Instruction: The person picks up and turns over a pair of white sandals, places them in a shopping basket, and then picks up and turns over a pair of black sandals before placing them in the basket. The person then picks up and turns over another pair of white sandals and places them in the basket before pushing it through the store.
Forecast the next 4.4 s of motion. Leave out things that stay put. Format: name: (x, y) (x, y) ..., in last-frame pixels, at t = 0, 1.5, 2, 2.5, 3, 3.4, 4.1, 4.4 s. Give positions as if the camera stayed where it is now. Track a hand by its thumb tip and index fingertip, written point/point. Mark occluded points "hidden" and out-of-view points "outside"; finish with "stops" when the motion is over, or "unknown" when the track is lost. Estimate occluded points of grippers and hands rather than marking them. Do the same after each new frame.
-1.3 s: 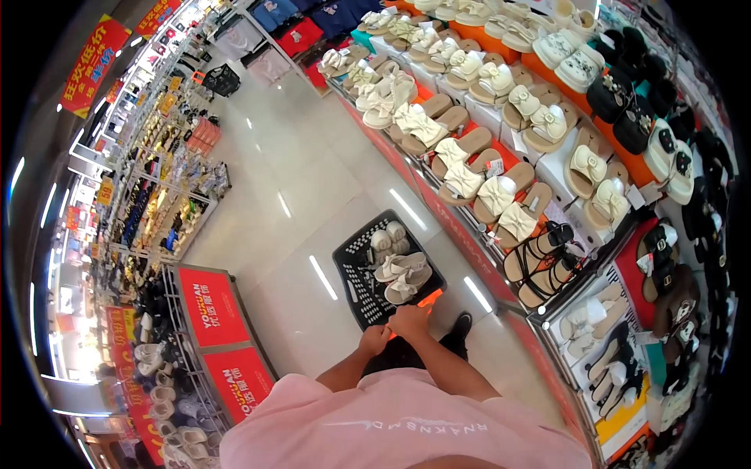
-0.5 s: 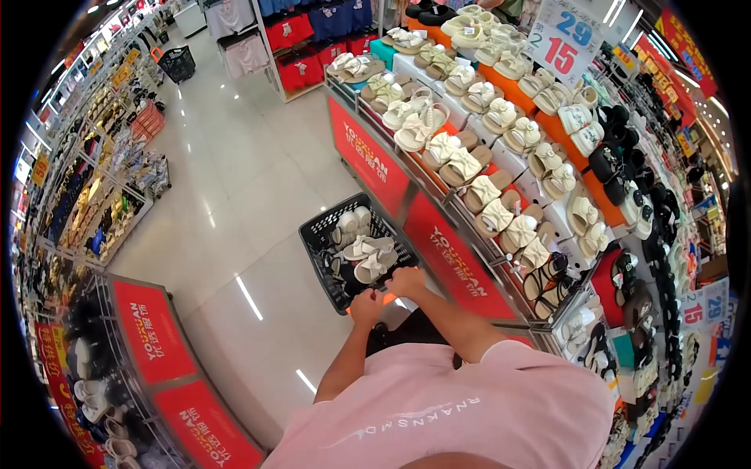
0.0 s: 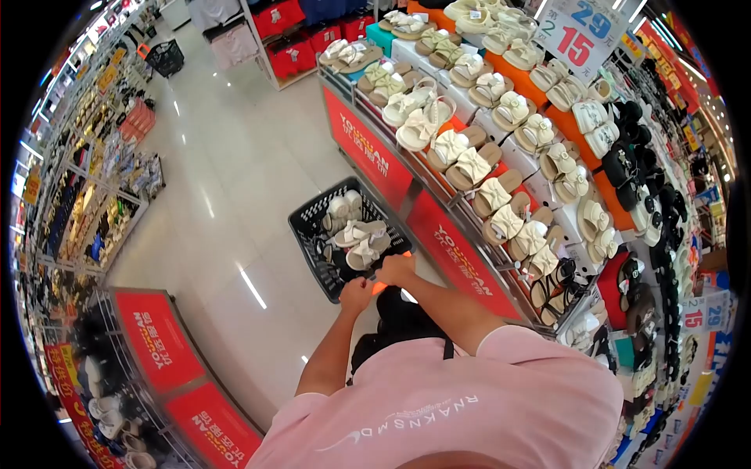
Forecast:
black shopping basket with orange handle: (350, 239) (322, 167) (316, 158) (314, 154) (319, 143) stops
pair of white bow sandals with ankle straps: (419, 114) (419, 114) (416, 112) (414, 102) (421, 83) (430, 96) (412, 128) (356, 123)
left hand: (370, 283)/(364, 289) (354, 232)/(352, 240) (351, 228)/(351, 240) (349, 219)/(348, 238) (348, 186)/(348, 184) (404, 81)/(384, 77) (374, 120)/(349, 127) (325, 142)/(303, 152)
right hand: (382, 274)/(390, 272) (408, 111)/(423, 96) (400, 111)/(418, 105) (399, 90)/(416, 99) (440, 59)/(428, 68) unknown

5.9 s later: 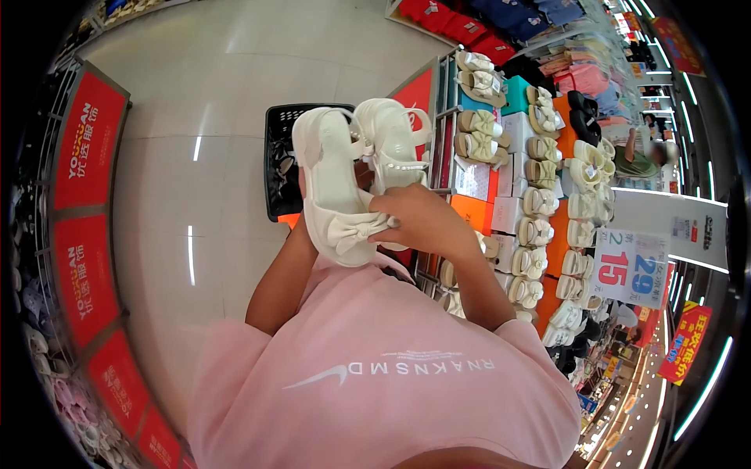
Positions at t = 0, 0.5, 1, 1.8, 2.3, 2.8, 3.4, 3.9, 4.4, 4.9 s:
black shopping basket with orange handle: (291, 162) (301, 156) (313, 145) (322, 139) (328, 132) (317, 149) (338, 150) (340, 147) (321, 163) (299, 188)
pair of white bow sandals with ankle straps: (358, 178) (339, 177) (330, 127) (324, 119) (314, 123) stops
left hand: (308, 157)/(355, 150) (311, 210)/(308, 208) (329, 216)/(318, 224) (327, 220)/(319, 224) (329, 210)/(320, 218) (333, 208)/(325, 217) (340, 213)/(329, 222) (337, 213)/(326, 222) (352, 211)/(343, 222) (381, 194)/(364, 204)
right hand: (375, 240)/(381, 218) (352, 193)/(356, 183) (330, 129)/(331, 130) (329, 128)/(331, 128) (357, 194)/(349, 186) (360, 223)/(354, 214) (359, 226)/(358, 220) (359, 227)/(354, 220) (372, 217)/(366, 208) (374, 183)/(367, 176)

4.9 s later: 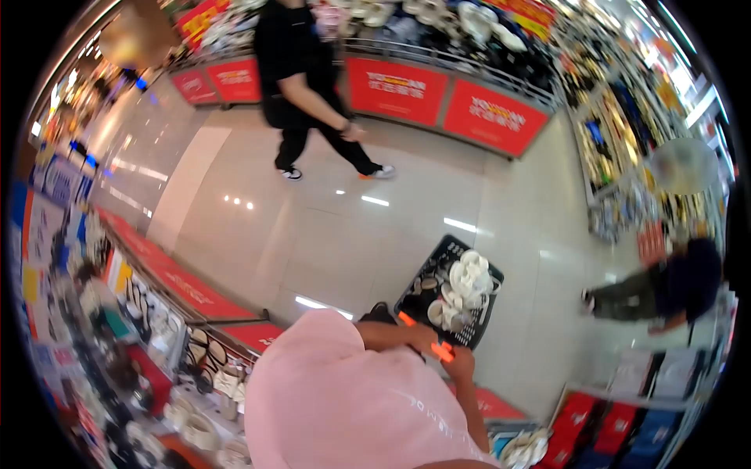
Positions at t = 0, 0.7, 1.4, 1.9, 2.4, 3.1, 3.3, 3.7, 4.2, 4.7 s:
black shopping basket with orange handle: (451, 294) (434, 281) (435, 274) (420, 269) (408, 263) (374, 249) (363, 244) (347, 233) (337, 195) (304, 195)
left hand: (436, 362)/(425, 349) (474, 339)/(466, 335) unknown
right hand: (443, 358)/(450, 353) (482, 332)/(488, 324) (489, 299)/(489, 290) (481, 289)/(482, 278) (474, 277)/(475, 267) (448, 241)/(442, 240) (439, 232)/(434, 231) (417, 217)/(412, 217) (382, 204)/(381, 203) (356, 191)/(355, 192)

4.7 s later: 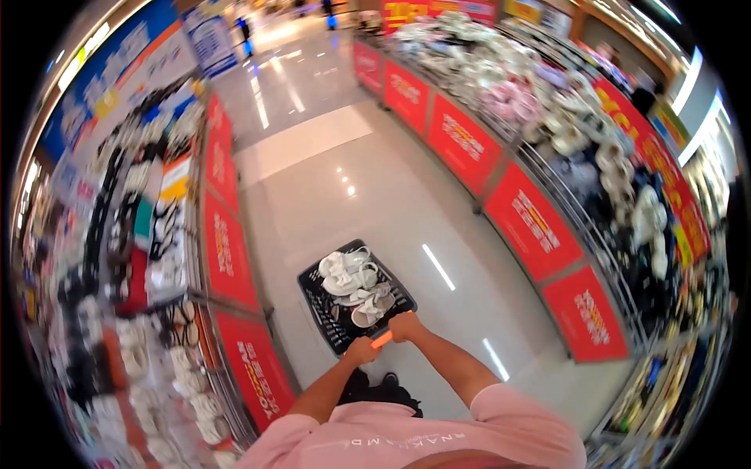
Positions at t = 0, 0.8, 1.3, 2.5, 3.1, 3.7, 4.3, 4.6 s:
black shopping basket with orange handle: (356, 297) (302, 248) (290, 217) (258, 186) (256, 170) (259, 175) (264, 183) (265, 188)
pair of black strappy sandals: (336, 310) (336, 310) (336, 310) (336, 310) (336, 310) (336, 310) (336, 310) (266, 202)
left hand: (382, 349)/(376, 353) (337, 287)/(338, 288) (312, 265)/(312, 266) (268, 215)/(269, 219) (260, 195)/(259, 198) (265, 191)/(265, 194) (247, 199)/(245, 198) (249, 203)/(248, 200)
right hand: (399, 335)/(399, 332) (356, 269)/(357, 269) (329, 246)/(330, 246) (282, 206)/(289, 206) (274, 190)/(280, 189) (272, 179)/(275, 186) (247, 193)/(248, 192) (260, 208)/(262, 206)

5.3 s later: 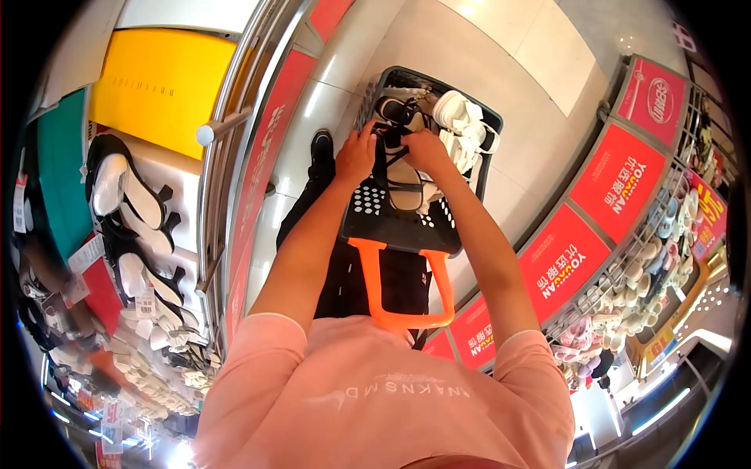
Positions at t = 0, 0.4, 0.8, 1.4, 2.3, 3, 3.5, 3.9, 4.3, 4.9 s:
black shopping basket with orange handle: (420, 166) (439, 181) (439, 181) (439, 181) (439, 181) (439, 181) (439, 181) (439, 181) (462, 126) (492, 154)
pair of black strappy sandals: (401, 152) (398, 158) (399, 197) (408, 223) (373, 229) (287, 132) (127, 53) (156, 56) (157, 63) (157, 63)
left hand: (374, 137)/(374, 121) (334, 168)/(367, 156) (333, 262)/(400, 232) (350, 329)/(351, 298) (334, 277)/(315, 249) (163, 153)/(152, 130) unknown
right hand: (410, 153)/(407, 146) (414, 205)/(425, 202) (458, 272)/(469, 258) (458, 347)/(468, 322) (435, 331)/(441, 291) (260, 273)/(289, 191) (61, 79)/(104, 44) (82, 85)/(107, 66) (468, 236)/(474, 231) (480, 262)/(473, 263)

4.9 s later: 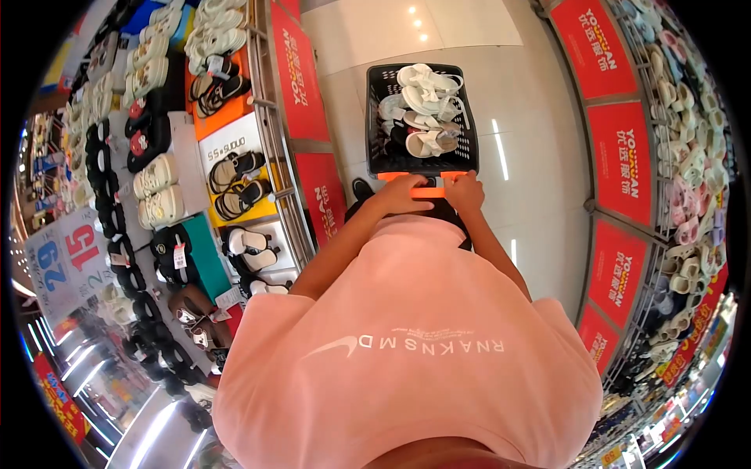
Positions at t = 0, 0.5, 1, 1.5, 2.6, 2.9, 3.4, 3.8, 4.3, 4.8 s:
black shopping basket with orange handle: (421, 121) (428, 99) (405, 66) (389, 40) (387, 53) stops
pair of white bow sandals with ankle straps: (428, 90) (428, 90) (428, 90) (428, 90) (387, 45) (384, 44) (359, 53) (323, 78) (300, 109) (252, 125)
left hand: (429, 207)/(424, 186) (424, 172)/(417, 172) (432, 129)/(419, 129) (424, 92)/(411, 96) (381, 55)/(376, 55) (348, 53)/(346, 60) (306, 38)/(303, 47) (270, 62)/(264, 72) (233, 92)/(230, 94) (198, 129)/(196, 123)
right hand: (449, 178)/(456, 185) (454, 151)/(460, 157) (448, 102)/(457, 107) (437, 68)/(447, 74) (370, 22)/(374, 25) (370, 22)/(373, 25) (332, 38)/(335, 38) outside/(368, 3) (335, 43)/(322, 62) (245, 85)/(249, 93)

